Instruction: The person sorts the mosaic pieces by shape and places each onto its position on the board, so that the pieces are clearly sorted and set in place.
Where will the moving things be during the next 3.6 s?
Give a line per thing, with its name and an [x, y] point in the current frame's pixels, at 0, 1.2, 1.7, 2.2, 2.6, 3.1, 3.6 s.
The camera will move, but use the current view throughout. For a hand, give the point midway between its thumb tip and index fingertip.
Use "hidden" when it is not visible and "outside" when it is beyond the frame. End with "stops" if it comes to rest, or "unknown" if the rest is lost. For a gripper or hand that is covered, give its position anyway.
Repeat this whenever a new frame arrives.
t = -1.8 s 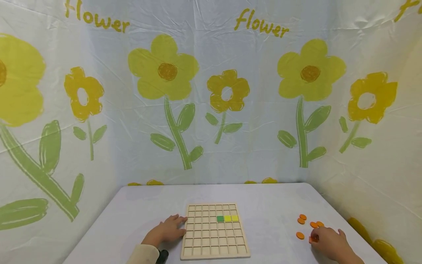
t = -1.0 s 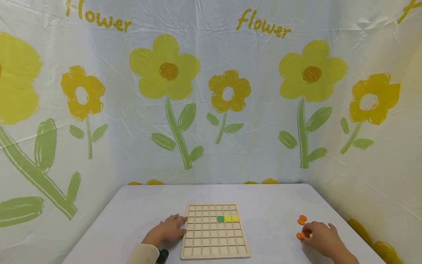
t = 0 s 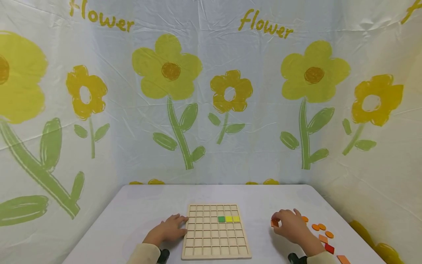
orange square tile: [274, 224] [244, 215] [234, 215] [226, 215] [221, 215] [217, 217] [214, 218]
right hand: [275, 228] [244, 219] [234, 220] [225, 220] [221, 219] [216, 219] [214, 221]

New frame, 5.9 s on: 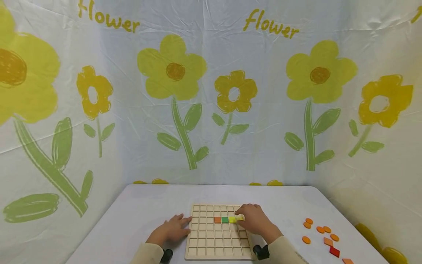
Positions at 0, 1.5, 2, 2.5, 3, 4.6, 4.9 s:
red square tile: [334, 252] [334, 252] hidden hidden hidden hidden [323, 248]
right hand: [238, 221] [284, 233] [296, 236] [308, 241] [320, 247] unknown

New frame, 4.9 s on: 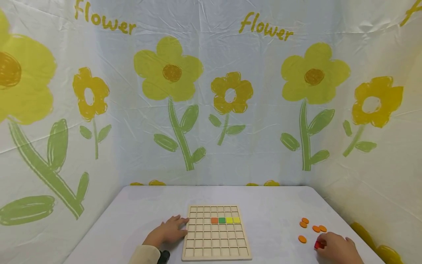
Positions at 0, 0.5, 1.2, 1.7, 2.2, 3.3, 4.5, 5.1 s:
red square tile: [318, 246] [299, 235] [274, 225] [260, 221] [247, 219] [221, 217] [206, 220] [206, 220]
right hand: [319, 252] [301, 241] [274, 231] [261, 226] [248, 224] [221, 220] [207, 222] [207, 223]

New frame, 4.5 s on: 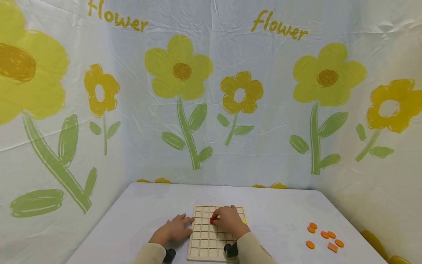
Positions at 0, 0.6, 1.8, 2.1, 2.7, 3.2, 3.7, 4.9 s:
right hand: [213, 222] [213, 223] [226, 225] [234, 224] [249, 227] [266, 233] [283, 238] [327, 248]

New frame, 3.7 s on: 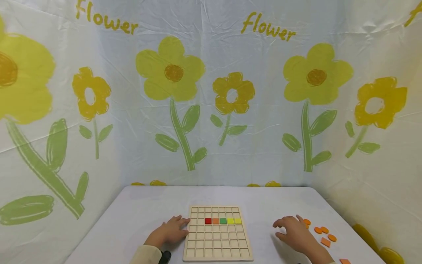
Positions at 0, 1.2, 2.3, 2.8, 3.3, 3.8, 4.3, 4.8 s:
orange square tile: [345, 261] hidden hidden hidden [327, 247] [304, 234] [282, 227] [265, 219]
right hand: [278, 235] [320, 243] unknown

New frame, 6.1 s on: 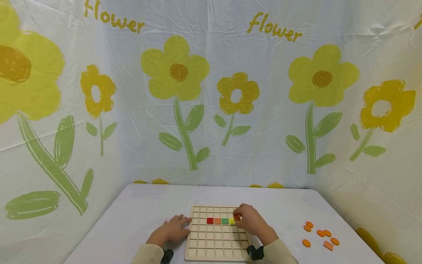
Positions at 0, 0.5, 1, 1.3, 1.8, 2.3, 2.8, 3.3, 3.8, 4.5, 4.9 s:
orange square tile: [237, 218] [230, 217] [223, 217] [218, 217] [210, 218] [206, 217] [202, 220] stops
right hand: [235, 222] [228, 222] [221, 221] [216, 221] [208, 220] [204, 221] [202, 224] [202, 223] [202, 221] [219, 222] [236, 224]

